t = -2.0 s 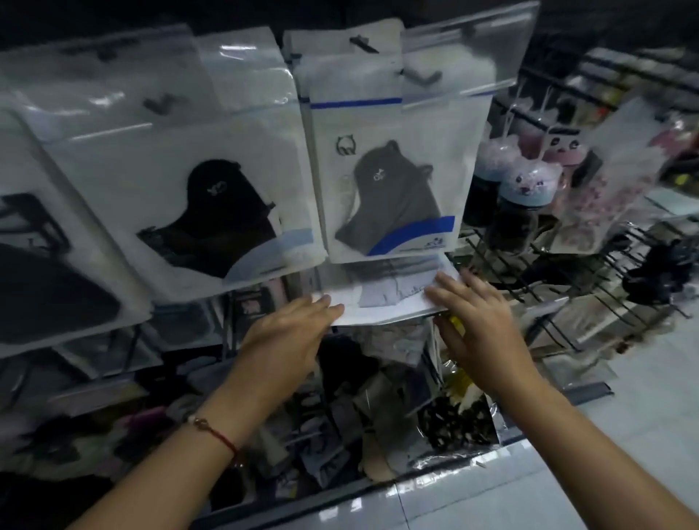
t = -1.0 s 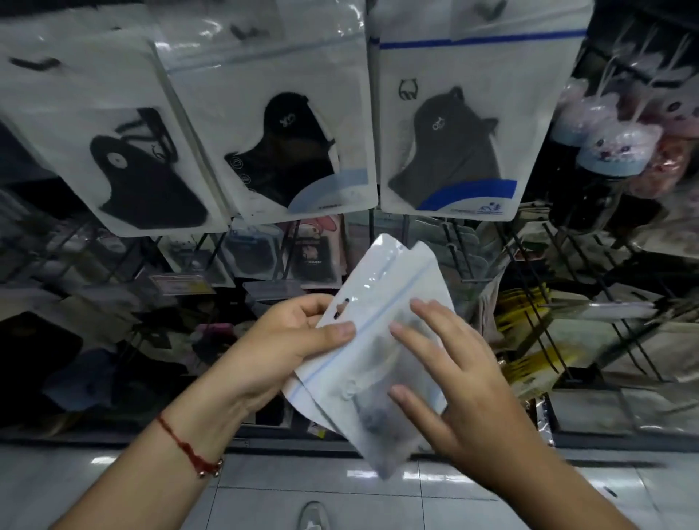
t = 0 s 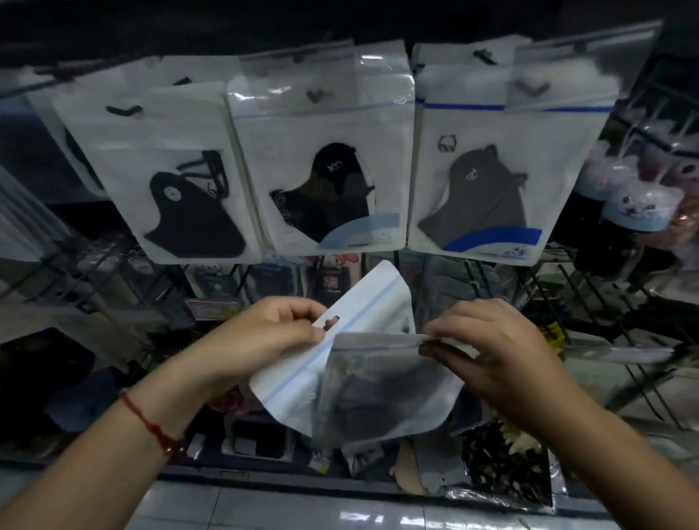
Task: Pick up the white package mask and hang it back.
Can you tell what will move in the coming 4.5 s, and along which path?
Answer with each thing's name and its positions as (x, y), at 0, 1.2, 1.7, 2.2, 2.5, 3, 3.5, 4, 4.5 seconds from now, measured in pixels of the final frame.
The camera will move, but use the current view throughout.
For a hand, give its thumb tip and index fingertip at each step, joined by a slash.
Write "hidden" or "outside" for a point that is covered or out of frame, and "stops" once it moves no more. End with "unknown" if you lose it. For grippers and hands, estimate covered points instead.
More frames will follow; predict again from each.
white package with light gray mask: (388, 388) (292, 242) (313, 226) (309, 226) (309, 222) (297, 221) (282, 199) (298, 181) (273, 185)
white package with light gray mask: (333, 344) (280, 177) (301, 148) (316, 139) (310, 140) (264, 128) hidden hidden hidden
left hand: (327, 333)/(342, 332) (249, 166)/(271, 129) (278, 132)/(304, 89) (272, 113)/(302, 75) (268, 112)/(285, 75) (296, 182)/(314, 145) (272, 157)/(299, 120) (286, 121)/(310, 83) (226, 114)/(232, 30)
right hand: (421, 345)/(422, 340) (308, 183)/(321, 184) (329, 168)/(347, 176) (324, 161)/(345, 169) (324, 156)/(347, 169) (314, 158)/(338, 171) (309, 150)/(325, 112) (320, 152)/(326, 87) (325, 71)/(323, 83)

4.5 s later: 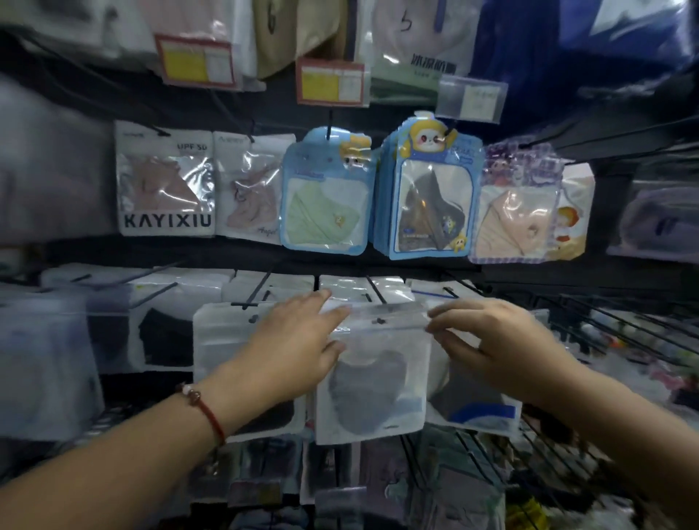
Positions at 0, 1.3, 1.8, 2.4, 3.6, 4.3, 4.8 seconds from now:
stack of clear pink mask packages: (49, 175) (49, 175) (49, 185) (61, 182) (52, 180) (27, 174) outside
left hand: (348, 335)/(352, 292) outside outside outside outside outside outside
right hand: (434, 332)/(420, 331) outside outside outside outside/(0, 91) outside/(28, 99) outside/(19, 108)

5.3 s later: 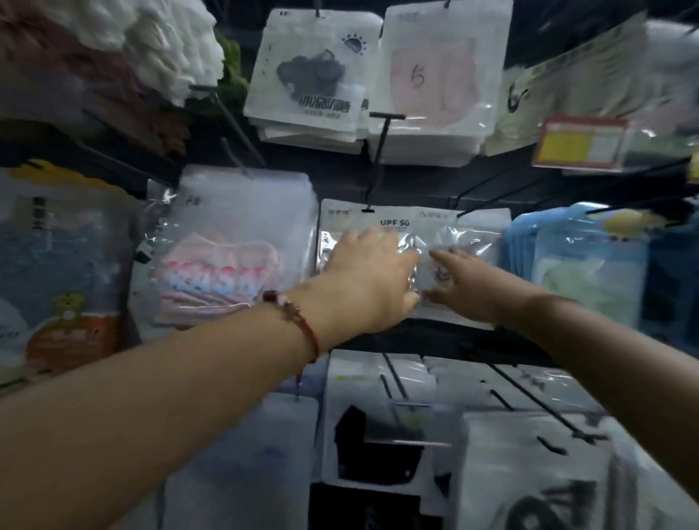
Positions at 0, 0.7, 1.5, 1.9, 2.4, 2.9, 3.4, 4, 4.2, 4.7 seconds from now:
KAYIXIU mask package: (366, 251) (353, 262) (358, 262) (356, 262) (356, 262) (364, 259) stops
blue packages with green mask: (584, 273) (584, 273) (584, 273) (584, 273) (584, 273) (584, 273) (572, 279) (544, 279) (539, 277) (544, 279)
left hand: (420, 289)/(414, 249) (391, 289)/(385, 233) (439, 277)/(424, 220) (423, 274)/(406, 221) (403, 267)/(376, 221) (418, 297)/(392, 250) (538, 312)/(502, 254) (587, 300)/(558, 235) (582, 296)/(549, 238) (579, 303)/(550, 229)
right hand: (418, 287)/(428, 242) (439, 276)/(447, 229) (444, 264)/(472, 218) (436, 276)/(458, 225) (433, 282)/(438, 234) (445, 293)/(455, 240) (558, 304)/(553, 244) (574, 296)/(577, 246) (563, 290)/(566, 246) (573, 284)/(591, 224)

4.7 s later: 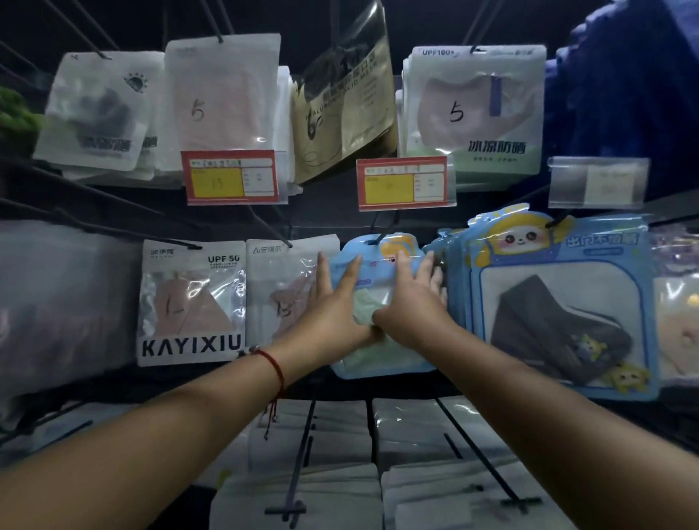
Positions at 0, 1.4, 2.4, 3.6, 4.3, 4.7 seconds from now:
blue packages with dark gray mask: (559, 306) (559, 306) (521, 297) (478, 301) (483, 299) (487, 298)
left hand: (386, 334)/(360, 256) (408, 515)/(399, 424) (572, 353)/(528, 272) (506, 326)/(492, 249) (496, 354)/(485, 267) (507, 352)/(480, 271)
right hand: (385, 313)/(404, 247) (472, 523)/(466, 452) (576, 361)/(572, 278) (496, 326)/(507, 242) (515, 367)/(498, 280) (512, 365)/(497, 279)

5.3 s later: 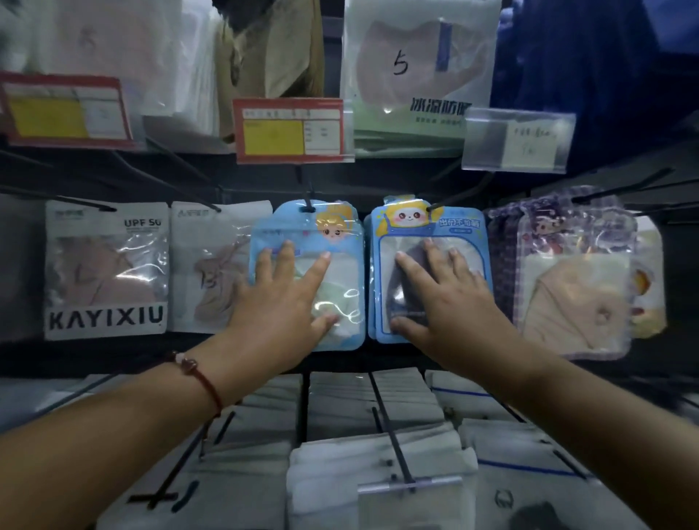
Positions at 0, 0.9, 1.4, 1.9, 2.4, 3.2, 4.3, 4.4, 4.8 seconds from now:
blue packages with green mask: (306, 276) (300, 292) stops
blue packages with dark gray mask: (429, 271) (425, 264) (425, 264) (430, 274) (435, 272) (439, 307) stops
purple checked packages with peach mask: (573, 279) (602, 282) (541, 278) (541, 277) (542, 275) (546, 308) stops
blue-striped white packages with dark gray mask: (535, 486) (535, 486) (535, 486) (535, 486) (535, 486) outside (496, 454) stops
left hand: (340, 306)/(325, 244) (628, 323)/(604, 230) (554, 312)/(536, 233) (492, 306)/(469, 236) (495, 325)/(472, 263) outside (501, 529)/(487, 463) (493, 517)/(480, 455) (501, 515)/(486, 455)
right hand: (389, 316)/(400, 246) (645, 317)/(614, 245) (574, 304)/(565, 248) (515, 315)/(544, 241) (548, 335)/(561, 260) outside outside/(522, 459) (510, 522)/(513, 450) (516, 521)/(518, 450)

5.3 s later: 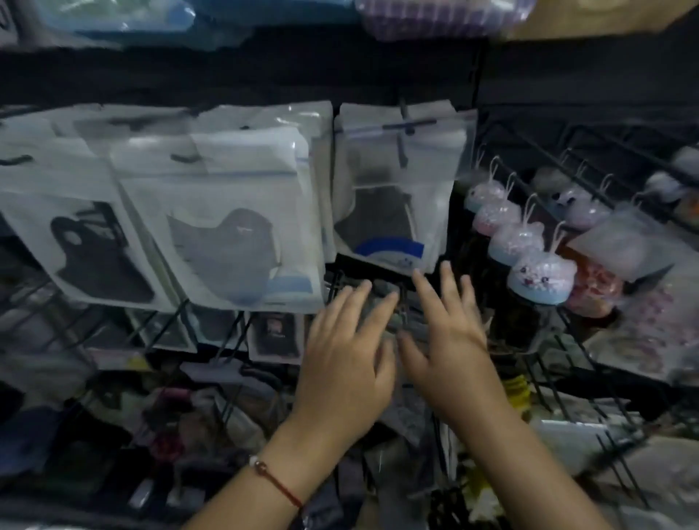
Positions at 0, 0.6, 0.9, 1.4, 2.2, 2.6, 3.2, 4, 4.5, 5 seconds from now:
white package with light gray mask: (224, 232) (224, 232) (234, 229) (243, 222) (254, 208) (246, 207) (240, 210) stops
left hand: (390, 338)/(393, 288) (243, 363)/(231, 300) (221, 340)/(206, 271) (239, 299)/(231, 234) (255, 247)/(243, 193) (258, 283)/(249, 221) (219, 342)/(219, 287) (122, 378)/(118, 327) (57, 338)/(53, 283) (77, 299)/(67, 242)
right hand: (398, 327)/(414, 263) (257, 367)/(278, 297) (220, 337)/(238, 270) (228, 295)/(252, 238) (271, 247)/(288, 189) (286, 268)/(294, 205) (256, 343)/(263, 277) (152, 390)/(183, 316) (45, 346)/(58, 276) (69, 306)/(75, 235)

